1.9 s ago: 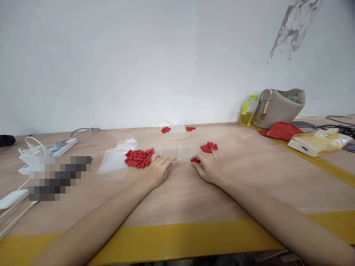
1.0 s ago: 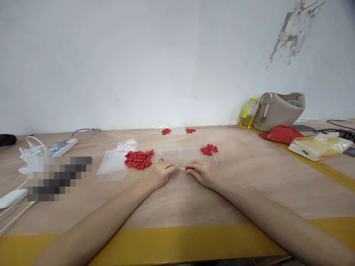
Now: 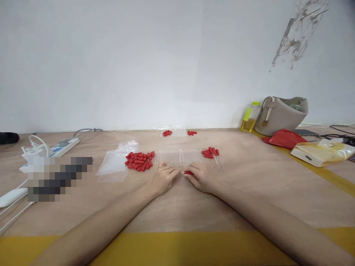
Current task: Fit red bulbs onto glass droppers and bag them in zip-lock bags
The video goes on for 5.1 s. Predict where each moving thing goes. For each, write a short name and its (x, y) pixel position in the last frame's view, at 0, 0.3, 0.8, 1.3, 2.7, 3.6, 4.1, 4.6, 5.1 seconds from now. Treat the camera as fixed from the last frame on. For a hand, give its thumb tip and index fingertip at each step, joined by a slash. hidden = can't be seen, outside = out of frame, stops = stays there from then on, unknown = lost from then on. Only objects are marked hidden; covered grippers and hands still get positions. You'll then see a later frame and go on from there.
red rubber bulb: (189, 173) (189, 169) (222, 143) (217, 150) hidden hidden hidden hidden hidden
glass dropper tube: (181, 172) (182, 169) (225, 154) (221, 160) hidden hidden hidden hidden hidden
red rubber bulb: hidden hidden hidden hidden (193, 163) (191, 164) (191, 166) (190, 168) (191, 170)
glass dropper tube: hidden hidden hidden hidden (183, 157) (181, 164) (181, 166) (182, 167) (182, 169)
left hand: (175, 172)/(181, 174) (178, 173)/(183, 172) (173, 167)/(175, 164) (173, 169)/(175, 168) (181, 154)/(177, 152) (173, 166)/(178, 165) (173, 168)/(179, 166) (173, 169)/(180, 166) (172, 171)/(183, 168)
right hand: (187, 175)/(184, 175) (187, 172)/(183, 171) (217, 138)/(216, 140) (216, 146)/(219, 145) (194, 164)/(194, 163) (191, 166)/(188, 165) (190, 168)/(186, 167) (189, 170)/(186, 168) (190, 171)/(187, 170)

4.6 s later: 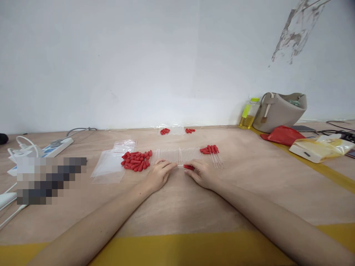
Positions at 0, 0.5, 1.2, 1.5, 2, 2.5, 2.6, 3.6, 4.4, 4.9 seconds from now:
red rubber bulb: (189, 167) (189, 169) (189, 172) (189, 173) (190, 167) (191, 170) (190, 170) (191, 169) (216, 136) (217, 143)
glass dropper tube: (180, 166) (180, 168) (181, 172) (181, 173) (181, 169) (180, 170) (179, 170) (180, 171) (216, 148) (218, 154)
left hand: (171, 169)/(178, 166) (169, 171)/(181, 167) (174, 173)/(180, 172) (173, 173)/(181, 172) (178, 172)/(181, 168) (177, 173)/(179, 171) (177, 173)/(178, 171) (177, 173)/(178, 172) (174, 170)/(173, 161) (173, 170)/(173, 163)
right hand: (187, 170)/(184, 168) (188, 170)/(185, 170) (187, 175)/(187, 175) (186, 175)/(185, 175) (187, 171)/(184, 165) (189, 171)/(186, 170) (189, 171)/(184, 170) (188, 173)/(186, 170) (214, 132)/(212, 133) (214, 142)/(214, 141)

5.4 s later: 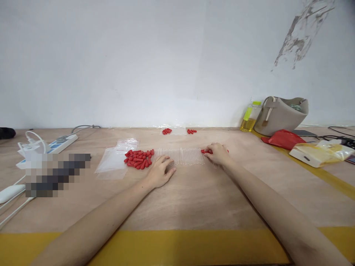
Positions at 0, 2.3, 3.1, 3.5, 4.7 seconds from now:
red rubber bulb: hidden (227, 150) (221, 150) (189, 168) (189, 172)
glass dropper tube: hidden (166, 160) (171, 162) (177, 165) (181, 171)
left hand: (175, 169)/(175, 162) (168, 163)/(168, 165) (169, 164)/(172, 164) (171, 167)/(176, 165) (171, 173)/(181, 171)
right hand: (205, 153)/(206, 153) (227, 155)/(233, 149) (218, 144)/(217, 142) (188, 171)/(184, 166) (187, 174)/(185, 174)

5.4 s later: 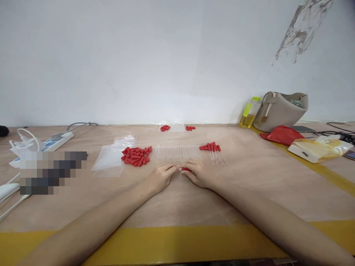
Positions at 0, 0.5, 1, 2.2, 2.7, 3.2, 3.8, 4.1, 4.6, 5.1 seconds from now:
red rubber bulb: (185, 169) (208, 140) (219, 144) hidden hidden hidden hidden hidden hidden hidden
glass dropper tube: (179, 169) (203, 155) (223, 156) hidden hidden hidden hidden hidden hidden hidden
red rubber bulb: hidden hidden hidden (202, 147) (189, 168) (191, 168) (192, 159) (189, 160) (189, 163) (189, 166)
glass dropper tube: hidden hidden hidden hidden hidden (184, 153) (178, 158) (178, 163) (179, 163) (180, 166)
left hand: (173, 171)/(181, 169) (173, 167)/(175, 158) (175, 168)/(176, 164) (175, 168)/(175, 165) (179, 151)/(178, 151) (181, 151)/(177, 147) (171, 160)/(173, 158) (172, 163)/(175, 162) (172, 166)/(179, 163) (170, 167)/(180, 165)
right hand: (184, 171)/(180, 170) (209, 135)/(207, 131) (216, 143)/(215, 144) (202, 142)/(202, 143) (188, 170)/(188, 170) (189, 171)/(187, 170) (193, 161)/(189, 161) (190, 162)/(187, 162) (188, 165)/(185, 165) (188, 168)/(185, 167)

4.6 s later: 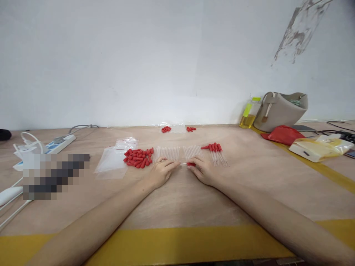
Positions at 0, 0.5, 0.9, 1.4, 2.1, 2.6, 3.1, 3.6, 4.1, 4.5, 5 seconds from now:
red rubber bulb: (191, 164) (191, 167) (191, 168) (189, 168) (206, 143) (206, 145) (202, 147) stops
glass dropper tube: (181, 164) (182, 167) (183, 169) (182, 167) (207, 156) stops
red rubber bulb: hidden hidden hidden hidden hidden hidden hidden (208, 134) (195, 162) (195, 163) (196, 159)
left hand: (174, 167)/(181, 164) (172, 168)/(182, 166) (174, 169)/(183, 167) (178, 170)/(186, 167) (178, 169)/(182, 163) (178, 169)/(182, 164) (178, 170)/(181, 167) (178, 170)/(181, 167) (175, 158)/(174, 156) (182, 151)/(179, 150) (179, 158)/(180, 159)
right hand: (190, 166)/(187, 166) (190, 169)/(187, 168) (189, 171)/(186, 170) (188, 170)/(183, 167) (205, 146)/(206, 145) (206, 146)/(205, 143) (203, 147)/(202, 147) (209, 131)/(209, 132) (194, 164)/(191, 160) (195, 164)/(190, 163) (196, 160)/(192, 159)

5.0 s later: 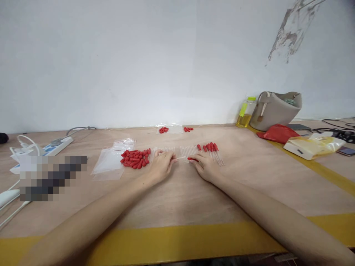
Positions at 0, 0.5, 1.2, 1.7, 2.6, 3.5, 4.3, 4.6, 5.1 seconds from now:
red rubber bulb: (191, 159) (187, 164) (185, 169) (184, 170) (209, 133) hidden hidden hidden hidden
glass dropper tube: (179, 159) (178, 164) (179, 169) (178, 170) (214, 146) hidden hidden hidden hidden
red rubber bulb: hidden hidden hidden hidden hidden hidden hidden (142, 154) (167, 168)
glass dropper tube: hidden hidden hidden hidden hidden hidden (193, 156) (188, 159) (188, 162)
left hand: (175, 158)/(176, 160) (171, 167)/(178, 164) (168, 171)/(179, 168) (170, 170)/(180, 169) (171, 165)/(172, 157) (167, 163)/(164, 164) (144, 152)/(143, 152) (146, 153)/(144, 153) (163, 168)/(165, 169)
right hand: (192, 160)/(188, 159) (186, 166)/(183, 165) (185, 171)/(182, 171) (182, 172)/(180, 171) (206, 127)/(207, 129) (198, 149)/(201, 151) (196, 153)/(199, 154) (192, 161)/(193, 162) (192, 164)/(189, 163)

